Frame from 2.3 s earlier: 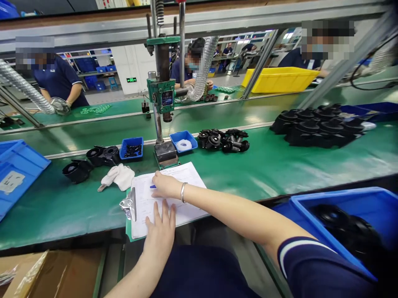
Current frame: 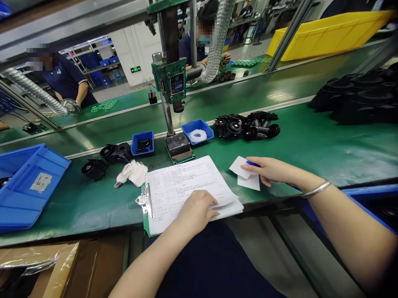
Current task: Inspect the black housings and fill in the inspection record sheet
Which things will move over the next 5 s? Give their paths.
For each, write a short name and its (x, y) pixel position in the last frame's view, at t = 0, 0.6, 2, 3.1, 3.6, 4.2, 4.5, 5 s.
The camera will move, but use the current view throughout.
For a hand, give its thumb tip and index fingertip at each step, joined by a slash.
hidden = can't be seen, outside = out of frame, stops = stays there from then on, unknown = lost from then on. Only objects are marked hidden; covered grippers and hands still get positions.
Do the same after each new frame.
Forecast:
clipboard with inspection record sheets: (187, 192) (164, 192) (185, 197) (187, 193) (175, 197) (159, 201) (158, 202) (155, 204)
blue ballpoint pen: (256, 166) (230, 178) (237, 180) (244, 183) (236, 169) (210, 191) stops
blue pen cap: (252, 163) (227, 176) (233, 175) (240, 172) (235, 167) (197, 196) stops
small white paper slip: (240, 166) (213, 176) (224, 170) (227, 169) (225, 165) (190, 190) stops
left hand: (217, 213)/(217, 205) (121, 214)/(121, 213) (228, 228)/(213, 211) (191, 202)/(186, 200) unknown
right hand: (240, 165)/(249, 170) (214, 176)/(219, 180) (220, 177)/(230, 182) (228, 173)/(237, 178) (224, 166)/(233, 171) (200, 188)/(192, 187) (202, 191)/(193, 189) (203, 191)/(193, 188)

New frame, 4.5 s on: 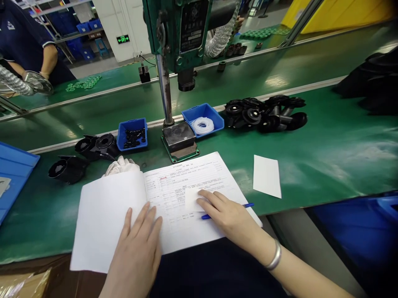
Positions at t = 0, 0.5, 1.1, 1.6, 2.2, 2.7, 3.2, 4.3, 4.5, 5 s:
blue ballpoint pen: (228, 211) (228, 209) (229, 209) (229, 209) (230, 209) (233, 212) (258, 197) (273, 208) (245, 219) (230, 214)
blue pen cap: (206, 217) (207, 215) (207, 216) (208, 217) (209, 216) (211, 219) (264, 200) (210, 237) (214, 241) (228, 236)
left hand: (155, 239)/(163, 220) (149, 232)/(152, 207) (149, 226)/(147, 201) (147, 226)/(150, 203) (148, 213)/(144, 193) (194, 235)/(193, 208) (201, 242)/(198, 212) (205, 242)/(207, 238) (214, 248)/(213, 246) (210, 239)/(215, 241)
right hand: (213, 205)/(199, 201) (214, 205)/(199, 200) (215, 205)/(200, 201) (215, 206)/(201, 202) (216, 205)/(201, 201) (215, 210)/(203, 205) (244, 192)/(228, 185) (263, 193)/(263, 219) (261, 193)/(257, 226) (231, 203)/(226, 224)

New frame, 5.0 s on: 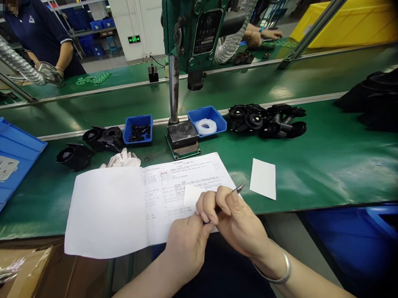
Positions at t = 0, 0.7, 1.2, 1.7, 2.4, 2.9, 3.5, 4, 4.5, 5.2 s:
blue ballpoint pen: (227, 199) (225, 196) (215, 182) (203, 180) (207, 191) (205, 197) (206, 197) (208, 197) (206, 199) (209, 197)
blue pen cap: (223, 222) (245, 214) (238, 191) (219, 177) (226, 191) (223, 201) (223, 200) (226, 201) (224, 203) (227, 201)
left hand: (206, 223)/(211, 226) (212, 242)/(199, 202) (206, 245)/(194, 209) (193, 229)/(192, 207) (184, 221)/(188, 205) (185, 222)/(189, 206) (185, 221)/(190, 205) stops
right hand: (229, 189)/(223, 208) (208, 184)/(199, 181) (196, 178)/(193, 174) (184, 182)/(186, 184) (180, 184)/(187, 190) (181, 188)/(187, 193) (181, 189)/(188, 193) (182, 187)/(189, 193) (183, 188)/(189, 192) (185, 187)/(191, 192)

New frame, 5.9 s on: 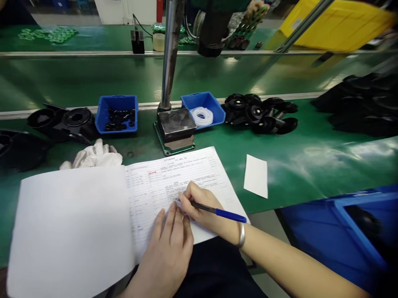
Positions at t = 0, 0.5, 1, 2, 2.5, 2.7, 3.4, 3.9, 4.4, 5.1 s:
blue ballpoint pen: (211, 209) (212, 210) (211, 209) (220, 209) (219, 207) (219, 206) (220, 207) (225, 207) (225, 206) (232, 203)
blue pen cap: (236, 218) (239, 218) (236, 217) (246, 216) (244, 213) (244, 213) (245, 214) (252, 215) (250, 214) (258, 210)
right hand: (181, 195)/(188, 202) (183, 195)/(191, 202) (184, 194)/(191, 201) (188, 196)/(196, 201) (186, 194)/(194, 201) (187, 194)/(194, 201) (191, 194)/(199, 199) (192, 193)/(201, 199) stops

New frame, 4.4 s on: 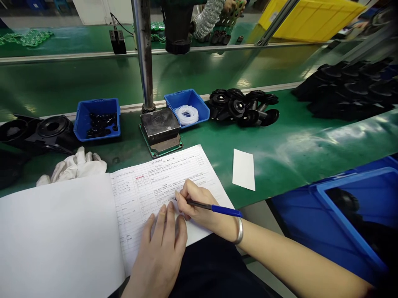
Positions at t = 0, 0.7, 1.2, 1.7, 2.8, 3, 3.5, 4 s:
blue ballpoint pen: (208, 206) (215, 203) (210, 204) (212, 204) (218, 204) stops
blue pen cap: (232, 212) (239, 207) (234, 208) (236, 209) (244, 209) stops
right hand: (177, 194)/(185, 201) (177, 194)/(187, 200) (179, 196)/(188, 200) (181, 195)/(191, 200) (185, 194)/(195, 199) stops

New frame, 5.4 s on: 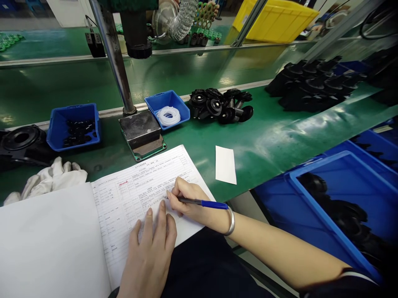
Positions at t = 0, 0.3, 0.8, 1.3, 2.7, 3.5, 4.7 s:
blue pen cap: (219, 205) (222, 207) (221, 207) (219, 206) (227, 208) (220, 210) (222, 210)

